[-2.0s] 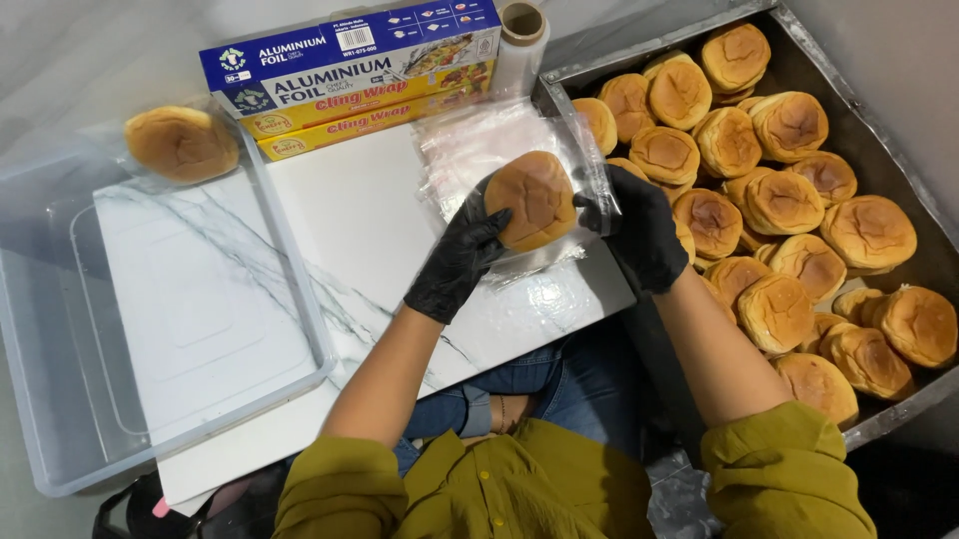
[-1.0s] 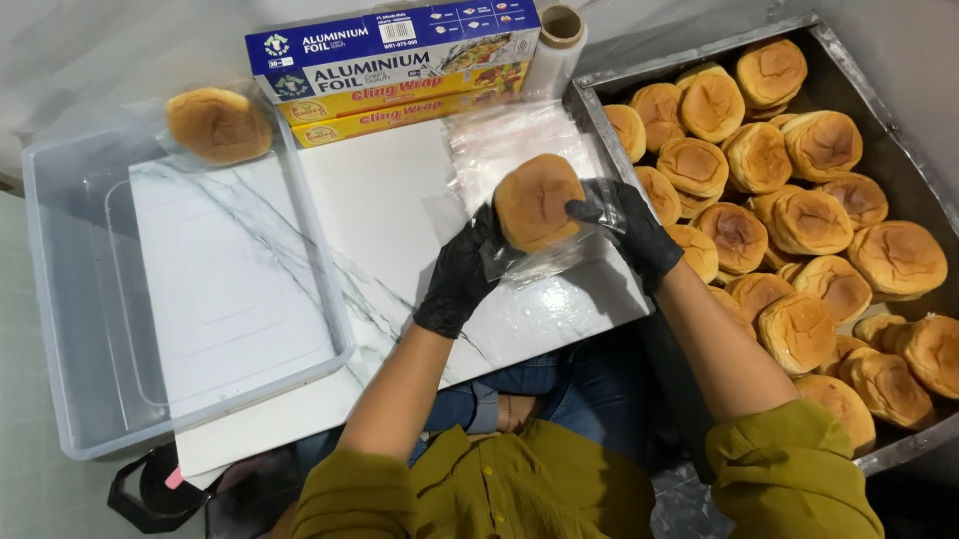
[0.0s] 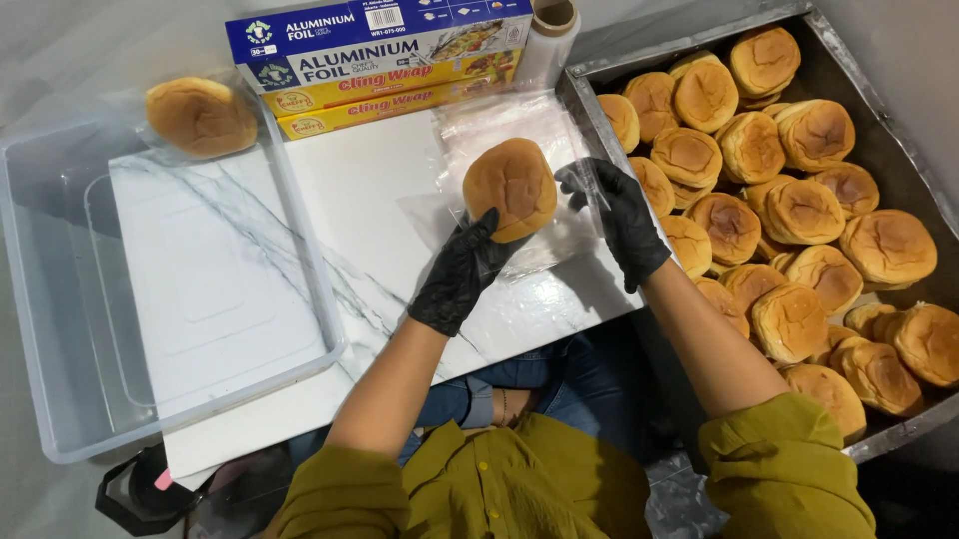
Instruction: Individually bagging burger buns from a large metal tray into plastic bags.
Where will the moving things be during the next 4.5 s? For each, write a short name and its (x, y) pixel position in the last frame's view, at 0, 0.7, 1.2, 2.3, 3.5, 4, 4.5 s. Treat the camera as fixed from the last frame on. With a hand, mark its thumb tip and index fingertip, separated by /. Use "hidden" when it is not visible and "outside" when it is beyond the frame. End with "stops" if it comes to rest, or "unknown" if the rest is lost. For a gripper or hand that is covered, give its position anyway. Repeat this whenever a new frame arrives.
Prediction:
burger bun in clear plastic bag: (511, 190) (529, 198) (546, 227) (547, 233) (532, 247) (545, 240) (527, 222)
left hand: (494, 218)/(497, 187) (513, 228)/(505, 200) (503, 213)/(512, 194) (491, 202)/(503, 180) (493, 207)/(515, 183) (534, 249)/(532, 217) (517, 230)/(507, 204)
right hand: (581, 190)/(572, 165) (586, 195)/(582, 189) (607, 184)/(598, 191) (596, 199)/(602, 196) (579, 214)/(577, 205) (605, 188)/(589, 181) (583, 212)/(586, 214)

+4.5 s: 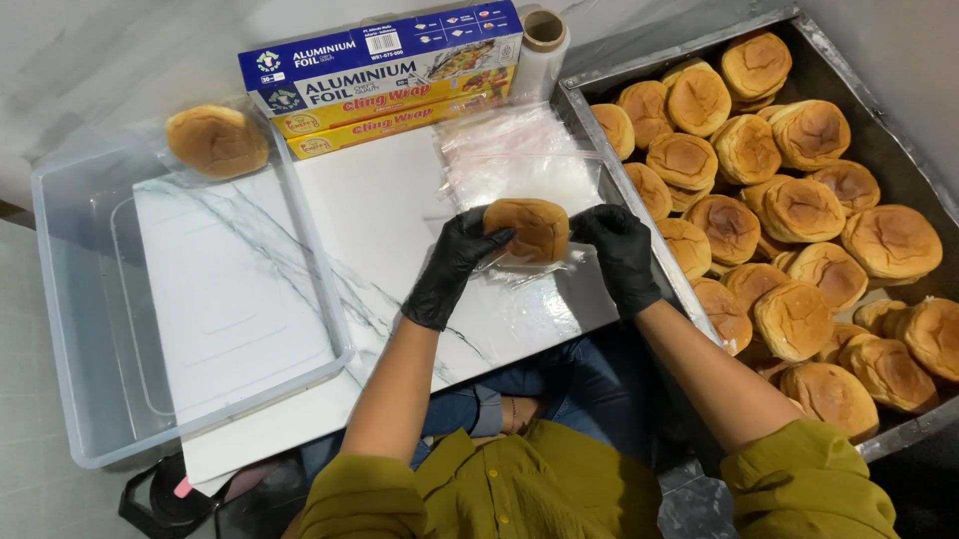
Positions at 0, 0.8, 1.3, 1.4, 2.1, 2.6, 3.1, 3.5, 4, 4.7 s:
burger bun in clear plastic bag: (527, 231) (525, 226) (530, 229) (534, 230) (545, 220) (550, 212) (554, 208) (538, 224) (537, 223) (522, 211)
left hand: (517, 239)/(507, 214) (516, 235)/(503, 209) (519, 237)/(508, 211) (521, 236)/(511, 209) (511, 221)/(501, 191) (494, 214)/(491, 193) (496, 221)/(503, 218) (527, 236)/(510, 200) (524, 231)/(515, 211) (509, 218)/(501, 201)
right hand: (583, 219)/(586, 221) (579, 216)/(586, 216) (560, 223)/(566, 208) (550, 236)/(556, 215) (563, 225)/(572, 208) (563, 216)/(574, 205) (574, 215)/(584, 206) (557, 224)/(565, 208) (602, 195)/(602, 192) (574, 212)/(582, 204)

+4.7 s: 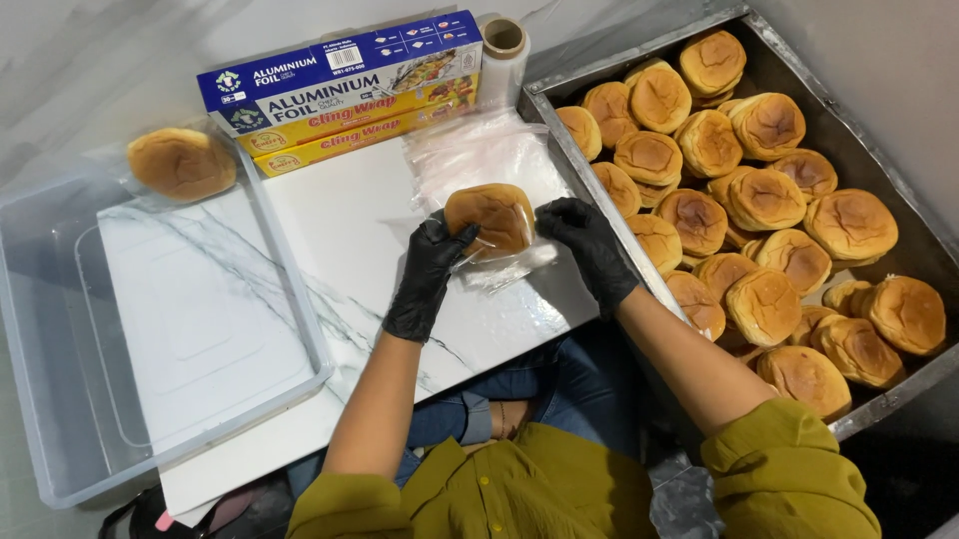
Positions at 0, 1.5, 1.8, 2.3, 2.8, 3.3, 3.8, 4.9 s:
burger bun in clear plastic bag: (490, 222) (507, 241) (507, 251) (501, 246) (509, 223) stops
left hand: (477, 229)/(469, 213) (496, 249)/(486, 223) (473, 224)/(491, 208) (459, 230)/(485, 213) (476, 215)/(472, 205) (466, 222)/(466, 209) (465, 217)/(466, 218) (457, 214)/(452, 219)
right hand: (540, 220)/(548, 211) (540, 210)/(542, 212) (539, 212)/(540, 213) (544, 203)/(548, 207) (571, 197)/(569, 193) (556, 211)/(558, 196) (566, 201)/(564, 203) (562, 207)/(570, 189)

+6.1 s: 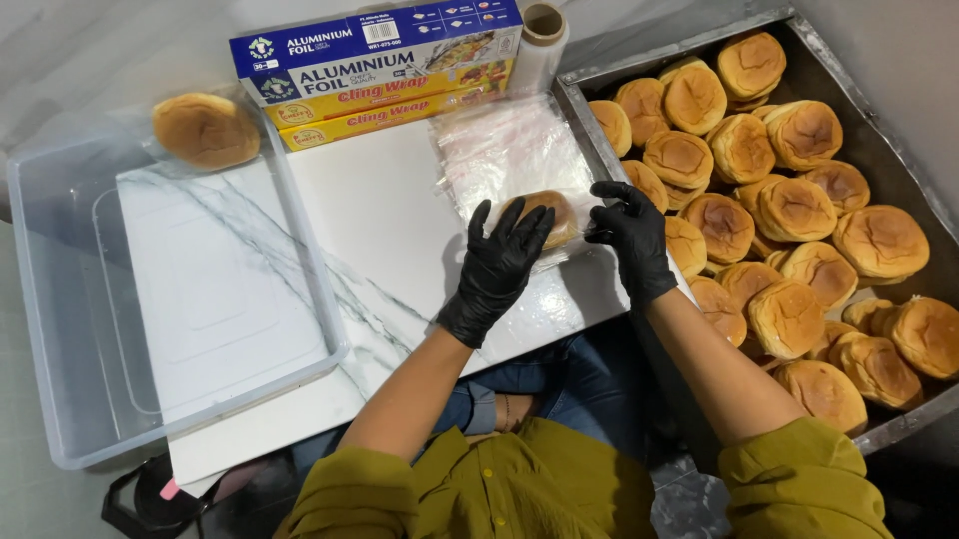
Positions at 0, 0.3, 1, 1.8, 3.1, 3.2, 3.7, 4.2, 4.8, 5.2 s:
burger bun in clear plastic bag: (539, 220) (532, 218) (532, 222) (540, 241) (548, 252) (556, 240) (567, 233) (563, 241) (552, 235) (566, 220)
left hand: (532, 236)/(553, 213) (521, 231)/(537, 205) (522, 228)/(517, 201) (527, 243)/(524, 226) (504, 244)/(506, 229) (487, 226)/(498, 210) (508, 225)/(509, 189) (510, 219)/(510, 197) (493, 209)/(488, 196) (520, 225)/(512, 227)
right hand: (594, 209)/(600, 188) (602, 200)/(609, 167) (581, 225)/(592, 166) (583, 207)/(585, 202) (556, 247)/(576, 236) (566, 234)/(585, 224) (582, 226)/(593, 214) (570, 233)/(590, 229) (563, 229)/(574, 215) (581, 217)/(592, 199)

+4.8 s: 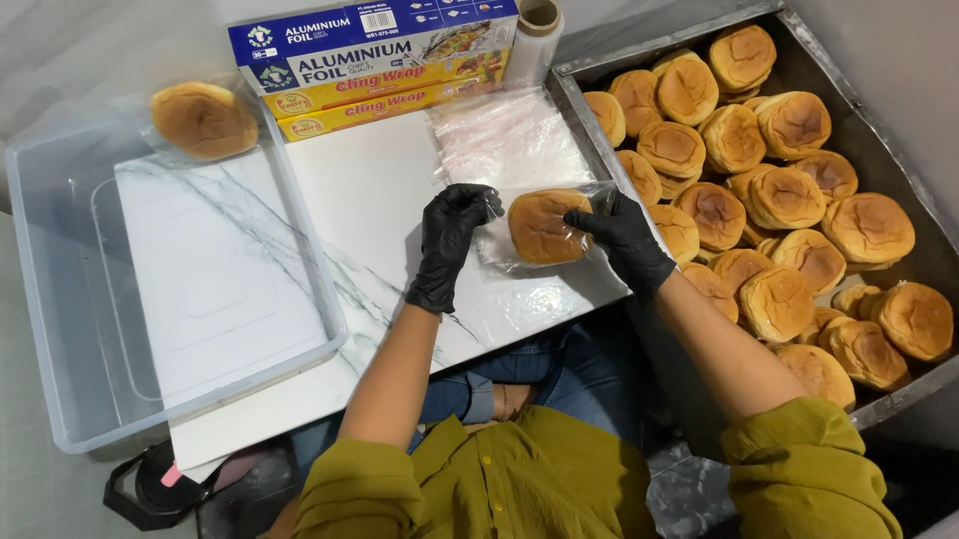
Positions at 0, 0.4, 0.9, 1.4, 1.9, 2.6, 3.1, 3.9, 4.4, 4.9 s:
burger bun in clear plastic bag: (550, 226) (563, 211) (561, 209) (559, 214) (569, 203) (537, 202) (538, 202) (526, 202) (527, 203) (539, 216)
left hand: (491, 200)/(486, 187) (518, 217)/(510, 219) (503, 206)/(499, 213) (508, 209)/(494, 205) (470, 183)/(494, 192) (518, 213)/(515, 199) (514, 215)/(511, 199) (508, 205)/(494, 186) (507, 207)/(501, 192) (516, 220)/(510, 202)
right hand: (561, 219)/(572, 205) (578, 207)/(589, 190) (582, 206)/(592, 189) (576, 212)/(588, 195) (585, 197)/(590, 182) (568, 200)/(576, 186) (578, 219)/(581, 205) (598, 204)/(582, 169) (588, 205)/(580, 190) (574, 216)/(580, 210)

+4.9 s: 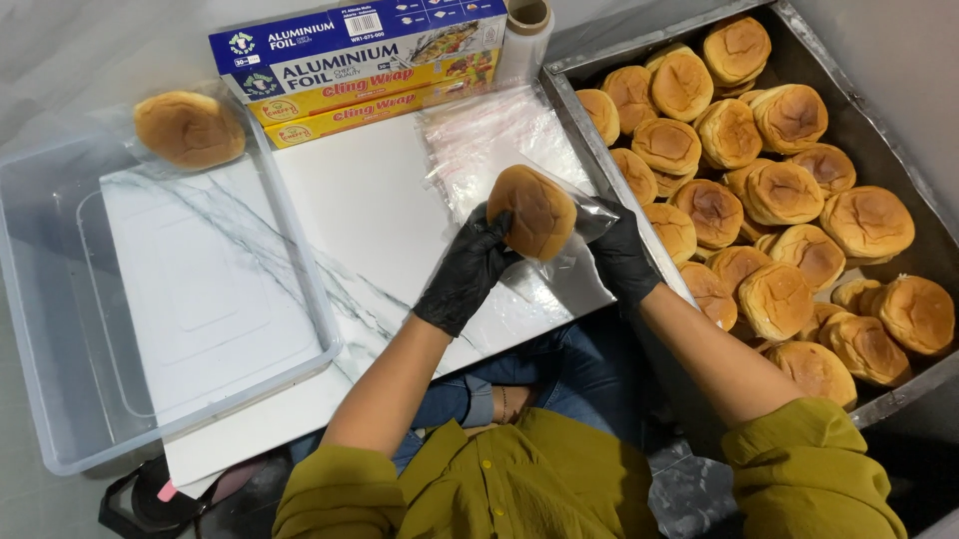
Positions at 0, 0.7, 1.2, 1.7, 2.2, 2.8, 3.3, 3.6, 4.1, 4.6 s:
burger bun in clear plastic bag: (532, 213) (525, 209) (536, 223) (539, 229) (542, 228) (547, 216) (534, 216) (522, 203) (505, 196) (490, 189)
left hand: (508, 218)/(503, 199) (501, 212)/(492, 197) (515, 219)/(498, 198) (490, 213)/(486, 201) (486, 207)/(477, 194) (484, 202)/(482, 179) (531, 232)/(532, 219) (517, 218)/(517, 203) (497, 211)/(497, 196) (484, 204)/(481, 191)
right hand: (567, 212)/(574, 205) (573, 240)/(569, 209) (543, 232)/(548, 205) (541, 243)/(551, 219) (542, 241)/(552, 219) (551, 228)/(560, 208) (551, 220)/(557, 200) (570, 205)/(570, 187) (567, 233)/(570, 182) (573, 203)/(581, 184)

